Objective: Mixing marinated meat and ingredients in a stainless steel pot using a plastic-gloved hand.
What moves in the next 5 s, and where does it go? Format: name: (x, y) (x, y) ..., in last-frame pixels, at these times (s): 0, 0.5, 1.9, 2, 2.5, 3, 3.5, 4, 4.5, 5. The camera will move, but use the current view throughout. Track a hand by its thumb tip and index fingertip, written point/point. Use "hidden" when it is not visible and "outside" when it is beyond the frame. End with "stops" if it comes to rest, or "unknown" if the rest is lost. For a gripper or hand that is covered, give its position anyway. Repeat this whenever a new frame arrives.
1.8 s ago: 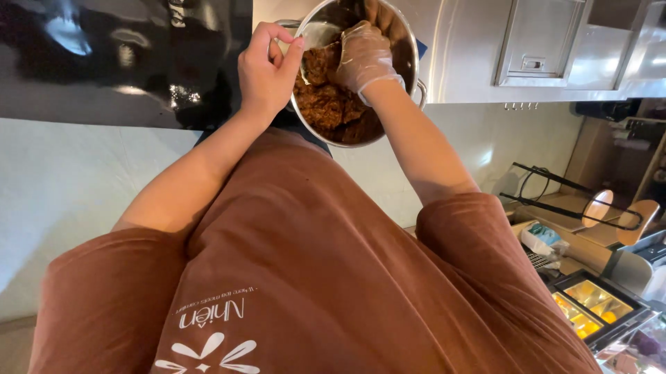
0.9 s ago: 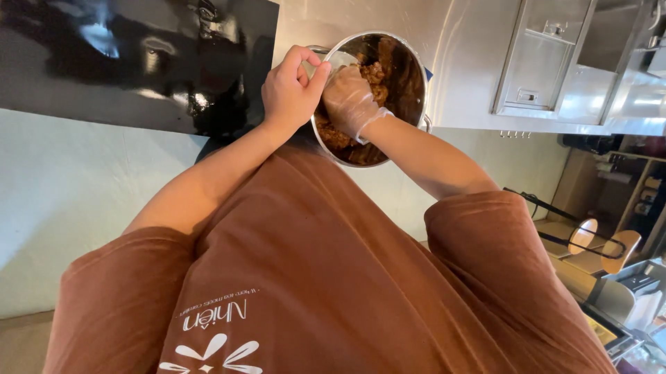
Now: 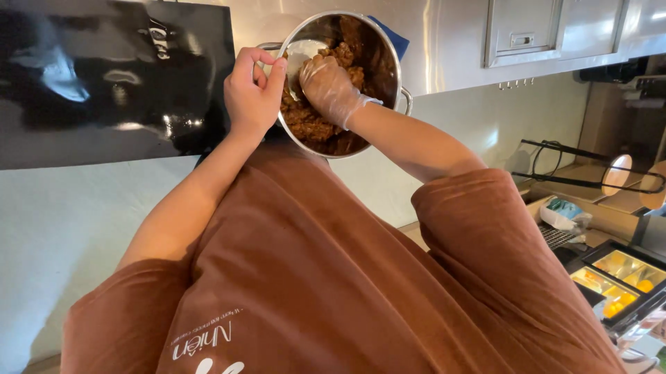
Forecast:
brown marinated meat: (325, 99) (322, 97) (316, 102) stops
right hand: (314, 83)/(312, 76) (321, 82)/(316, 71) (308, 75)/(301, 75) (312, 79)/(306, 71) (321, 62)/(335, 65) (320, 80)/(335, 55) (303, 78)/(290, 72) (291, 96)/(298, 74) (281, 106)/(296, 92) (293, 64)/(288, 77)

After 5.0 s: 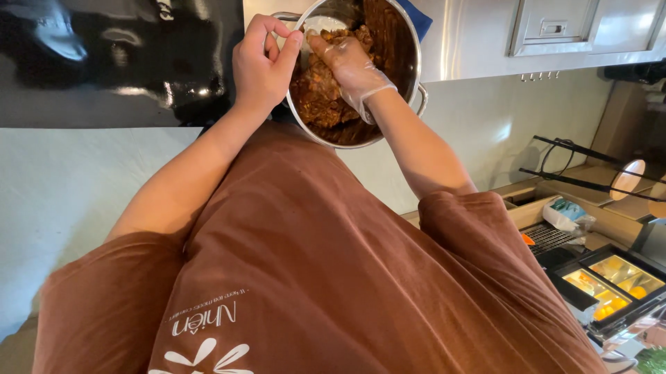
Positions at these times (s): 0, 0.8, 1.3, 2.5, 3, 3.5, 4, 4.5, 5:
right hand: (311, 34)/(304, 49) (319, 85)/(327, 48) (318, 85)/(324, 65) (349, 35)/(360, 21) (339, 47)/(355, 15) (347, 35)/(354, 19) (339, 44)/(350, 21) (332, 54)/(346, 53) (299, 75)/(327, 69)

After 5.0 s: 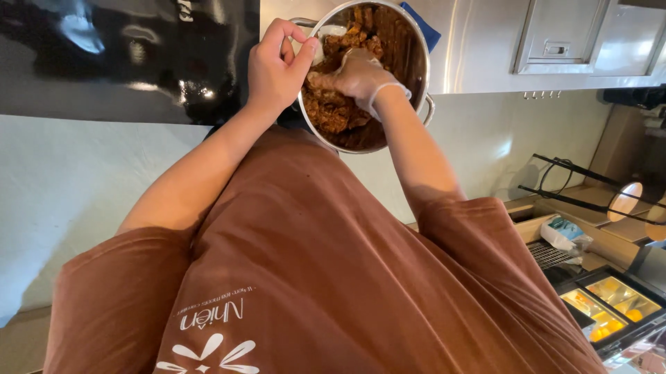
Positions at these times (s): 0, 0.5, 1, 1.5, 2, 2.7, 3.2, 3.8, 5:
right hand: (310, 82)/(336, 77) (314, 90)/(326, 63) (321, 102)/(334, 85) (322, 102)/(333, 84) (325, 99)/(330, 79) (331, 73)/(352, 81) (332, 87)/(330, 78) (332, 73)/(324, 64) (348, 51)/(369, 46)

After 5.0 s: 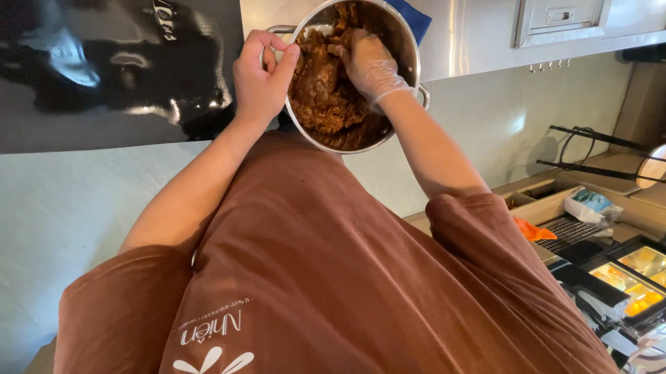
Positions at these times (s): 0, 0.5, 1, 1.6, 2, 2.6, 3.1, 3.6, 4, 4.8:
right hand: (336, 49)/(356, 41) (357, 55)/(361, 42) (352, 51)/(354, 39) (297, 59)/(332, 60) (302, 52)/(323, 49) (331, 101)/(332, 64) (331, 91)/(335, 66) (339, 53)/(349, 44) (341, 64)/(339, 52) (322, 51)/(321, 29)

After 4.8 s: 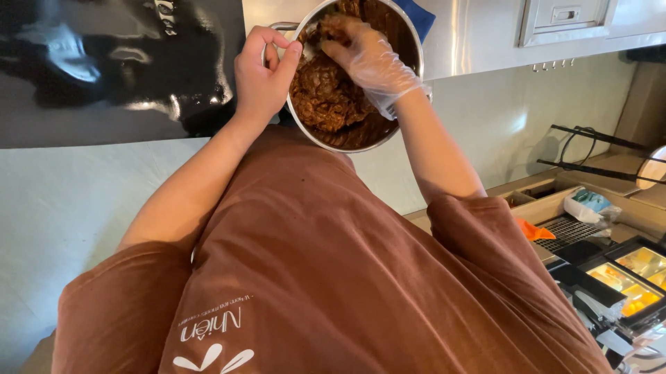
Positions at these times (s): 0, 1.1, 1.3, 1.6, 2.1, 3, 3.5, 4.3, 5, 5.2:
brown marinated meat: (331, 83) (331, 78) (333, 75) (330, 77) (330, 75) (336, 69) (326, 76) (327, 73) stops
right hand: (326, 46)/(325, 24) (312, 73)/(340, 66) (308, 88)/(331, 52) (317, 86)/(319, 50) (306, 101)/(311, 51) (295, 103)/(295, 68) (306, 61)/(327, 25) (321, 84)/(341, 57) (320, 81)/(343, 82) (323, 80)/(344, 80)

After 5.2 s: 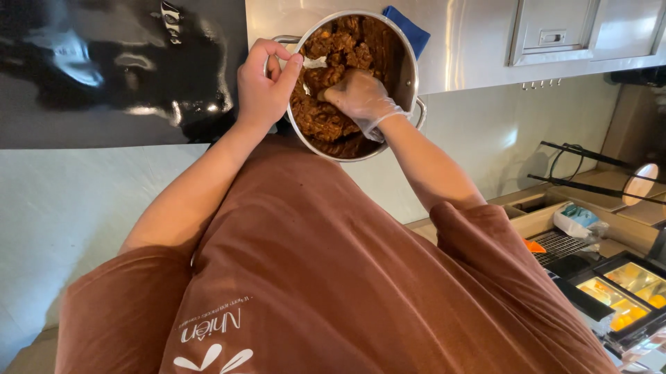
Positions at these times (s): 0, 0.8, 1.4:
right hand: (325, 95)/(344, 94) (327, 69)/(338, 73) (312, 72)/(331, 81)

